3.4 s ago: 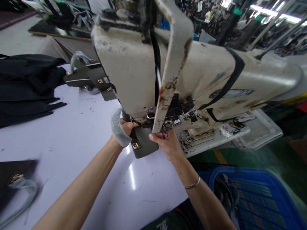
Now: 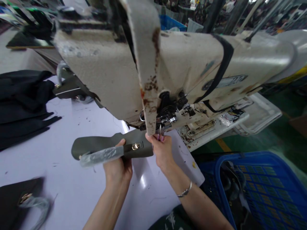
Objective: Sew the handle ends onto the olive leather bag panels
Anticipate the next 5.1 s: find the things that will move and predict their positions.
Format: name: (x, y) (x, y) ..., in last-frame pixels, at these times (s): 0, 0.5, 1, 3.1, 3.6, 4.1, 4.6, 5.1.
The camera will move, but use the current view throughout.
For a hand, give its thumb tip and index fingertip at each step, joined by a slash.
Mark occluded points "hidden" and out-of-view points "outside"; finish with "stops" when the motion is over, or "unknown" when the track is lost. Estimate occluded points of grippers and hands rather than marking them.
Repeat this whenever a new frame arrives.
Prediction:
olive leather panel with wrapped handle: (113, 147) (125, 155) (113, 166) (113, 145) (110, 146) (123, 177) (145, 174) (159, 163)
left hand: (127, 141)/(121, 140) (138, 161)/(144, 171) (147, 140)/(142, 129) unknown
right hand: (147, 134)/(153, 143) (149, 133)/(155, 142) (149, 134)/(149, 137) (147, 131)/(143, 141) (143, 129)/(138, 138) unknown

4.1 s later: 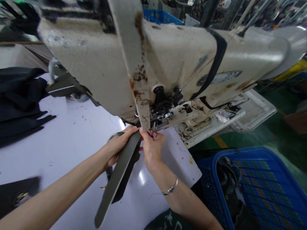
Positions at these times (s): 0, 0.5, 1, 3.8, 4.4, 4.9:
olive leather panel with wrapped handle: (120, 174) (142, 170) (157, 159) (120, 127) stops
olive leather panel with wrapped handle: (17, 195) (17, 195) (17, 195) (48, 221) (108, 211) (104, 159)
pink thread snips: (154, 132) (156, 131) (160, 128) (138, 176) (160, 149) (154, 156)
left hand: (140, 129)/(141, 136) (141, 129)/(142, 130) (143, 127)/(140, 125) (64, 179)/(78, 167) unknown

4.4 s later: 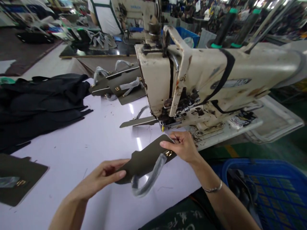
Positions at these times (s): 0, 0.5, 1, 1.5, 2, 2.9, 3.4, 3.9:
olive leather panel with wrapped handle: (146, 161) (130, 143) (136, 104) (138, 111) (141, 121) (140, 116) (141, 113) (141, 113)
pink thread snips: (174, 140) (168, 146) (176, 142) (172, 141) (171, 140) (170, 131) stops
right hand: (160, 142)/(168, 149) (158, 143)/(156, 145) (164, 138)/(162, 145) (162, 137)/(159, 144) (161, 134)/(155, 143) (160, 127)/(157, 134) (159, 124)/(156, 132) (159, 123)/(156, 131)

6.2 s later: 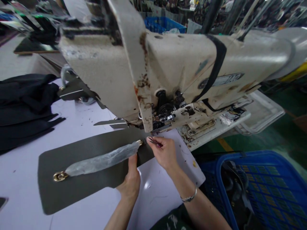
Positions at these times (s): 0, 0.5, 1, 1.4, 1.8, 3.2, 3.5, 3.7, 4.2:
olive leather panel with wrapped handle: (113, 123) (113, 123) (111, 121) (124, 121) (121, 121) (94, 78) stops
olive leather panel with wrapped handle: (94, 166) (98, 164) (132, 146) (114, 160) (114, 160) (130, 147) (133, 149) stops
pink thread snips: (155, 142) (161, 135) (164, 137) (128, 144) (132, 138) (166, 138) (167, 139) (166, 139) (167, 136)
right hand: (148, 139)/(151, 149) (148, 134)/(156, 142) (153, 135)/(153, 137) (128, 132)/(116, 138) (133, 129)/(123, 133) (156, 140)/(156, 143) (153, 144)/(152, 144) (151, 145)/(152, 146) (155, 141)/(154, 140)

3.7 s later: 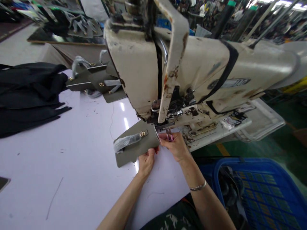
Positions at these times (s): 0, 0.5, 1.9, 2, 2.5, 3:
pink thread snips: (169, 135) (170, 133) (172, 134) (172, 136) (170, 141) (169, 142)
left hand: (152, 145)/(156, 152) (153, 144)/(154, 146) (156, 145)/(157, 147) (157, 145)/(157, 147) (157, 144)/(158, 149) (133, 160)/(136, 153)
right hand: (155, 140)/(155, 142) (159, 137)/(158, 136) (157, 139)/(158, 133) (157, 139)/(158, 134) (158, 142)/(161, 151) (157, 141)/(159, 150)

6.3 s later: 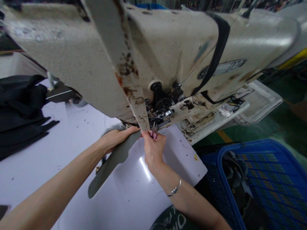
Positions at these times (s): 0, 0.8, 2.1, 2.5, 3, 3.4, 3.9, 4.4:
olive leather panel with wrapped handle: (115, 160) (148, 166) (152, 160) (153, 159) (153, 159) (153, 160) (153, 154) (152, 149)
pink thread snips: (154, 132) (160, 131) (165, 131) (164, 135) (170, 137) (169, 135) (170, 131) hidden
right hand: (143, 128)/(140, 136) (146, 131)/(146, 137) (146, 138)/(149, 139) (149, 139)/(149, 140) (155, 145)/(154, 143) (155, 141)/(156, 147) (153, 139)/(155, 141) unknown

